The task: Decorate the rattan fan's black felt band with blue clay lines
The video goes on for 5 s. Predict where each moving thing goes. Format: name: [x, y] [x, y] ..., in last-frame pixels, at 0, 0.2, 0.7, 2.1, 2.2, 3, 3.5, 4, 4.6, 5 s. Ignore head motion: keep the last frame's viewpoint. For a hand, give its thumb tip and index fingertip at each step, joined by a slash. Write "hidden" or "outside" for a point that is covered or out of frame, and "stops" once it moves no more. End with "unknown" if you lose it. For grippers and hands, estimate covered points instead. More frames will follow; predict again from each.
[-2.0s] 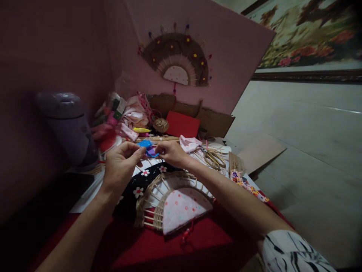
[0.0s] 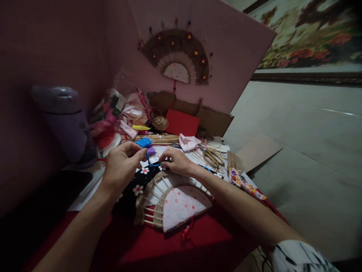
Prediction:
thin blue clay strip: [152, 163] [151, 163] [151, 161] [153, 161] [153, 161] [157, 164] [155, 166] [150, 168] [148, 172] [147, 173]
left hand: [149, 149]/[145, 153] [149, 148]/[144, 152] [149, 148]/[145, 152] [151, 150]/[147, 155] [152, 151]/[148, 155] [161, 159]/[152, 162] [158, 163]/[150, 166] [151, 166]/[146, 170] [144, 166]/[140, 170] [142, 166]/[139, 170]
right hand: [163, 163]/[159, 162] [158, 165]/[156, 163] [160, 161]/[156, 161] [166, 163]/[155, 162] [166, 163]/[156, 163] [165, 163]/[154, 161] [167, 168]/[151, 164] [166, 171]/[150, 166] [168, 170]/[154, 161] [164, 174]/[151, 164]

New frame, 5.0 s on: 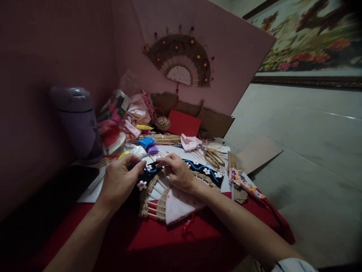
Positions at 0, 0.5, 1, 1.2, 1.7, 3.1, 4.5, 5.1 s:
thin blue clay strip: [151, 169] [149, 169] [147, 168] [146, 168] [143, 169] [139, 170] stops
left hand: [147, 162]/[144, 166] [144, 161]/[143, 165] [142, 162]/[140, 165] [141, 162]/[139, 165] [138, 164]/[136, 166] [135, 165]/[135, 168] [133, 168]/[134, 170] [129, 174]/[134, 175]
right hand: [166, 171]/[155, 161] [166, 172]/[154, 164] [162, 176]/[149, 168] [162, 177]/[148, 169] [160, 178]/[146, 171] [156, 179]/[141, 171] [150, 179]/[139, 170] [148, 173]/[137, 167]

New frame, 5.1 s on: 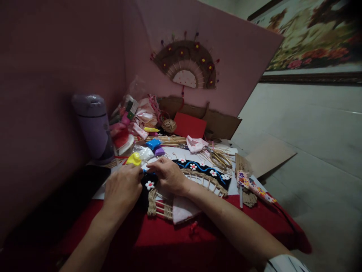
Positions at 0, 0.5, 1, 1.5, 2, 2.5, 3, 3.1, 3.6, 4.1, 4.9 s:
thin blue clay strip: [145, 172] [146, 173] [146, 175] [144, 174] [144, 175] [143, 176] [143, 179] [142, 182] [139, 186] stops
left hand: [138, 173]/[142, 175] [136, 181]/[142, 183] [137, 184]/[143, 186] [137, 186]/[145, 186] [137, 187]/[144, 187] [137, 187]/[144, 187] [140, 183]/[144, 177] [140, 185]/[145, 174] [131, 194]/[133, 184] [135, 196]/[136, 190] [136, 202]/[140, 197]
right hand: [155, 174]/[146, 167] [153, 174]/[145, 167] [153, 177]/[145, 168] [151, 182]/[142, 171] [152, 180]/[143, 168] [152, 183]/[142, 172] [152, 185]/[143, 172] [151, 185]/[142, 172] [151, 184]/[143, 172] [152, 184]/[143, 173] [157, 187]/[140, 178]

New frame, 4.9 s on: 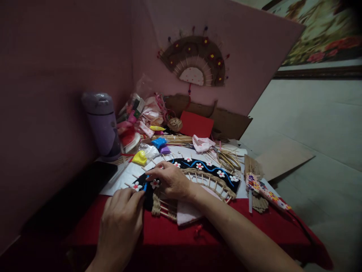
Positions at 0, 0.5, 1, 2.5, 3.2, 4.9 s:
right hand: [162, 185]/[145, 175] [159, 186]/[144, 176] [162, 184]/[144, 177] [161, 191]/[141, 189] [162, 192]/[142, 189] [163, 191]/[141, 185]

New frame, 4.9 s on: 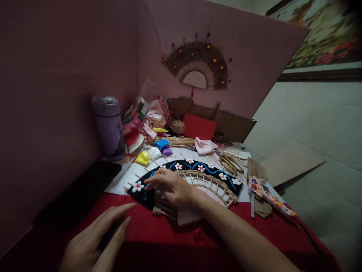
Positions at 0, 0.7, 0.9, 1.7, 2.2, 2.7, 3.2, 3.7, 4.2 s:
small blue clay scrap: hidden hidden hidden hidden hidden hidden hidden [149, 174] [171, 161]
right hand: [165, 190]/[143, 184] [162, 191]/[142, 188] [162, 191]/[142, 188] [164, 190]/[144, 188] [165, 171]/[163, 169] [164, 175]/[156, 174] [166, 173]/[158, 173] [170, 167]/[164, 165] [169, 164]/[169, 155]

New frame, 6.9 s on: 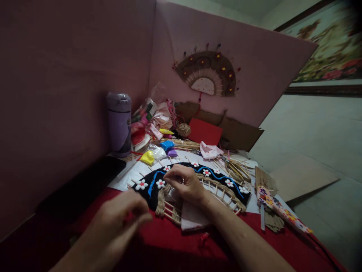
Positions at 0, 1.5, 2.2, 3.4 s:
left hand: [149, 220]/[150, 228] [140, 201]/[151, 195] [139, 200]/[151, 194] [143, 202]/[153, 195]
right hand: [166, 179]/[165, 182] [156, 189]/[155, 191] [158, 197]/[154, 195] [160, 189]/[158, 191]

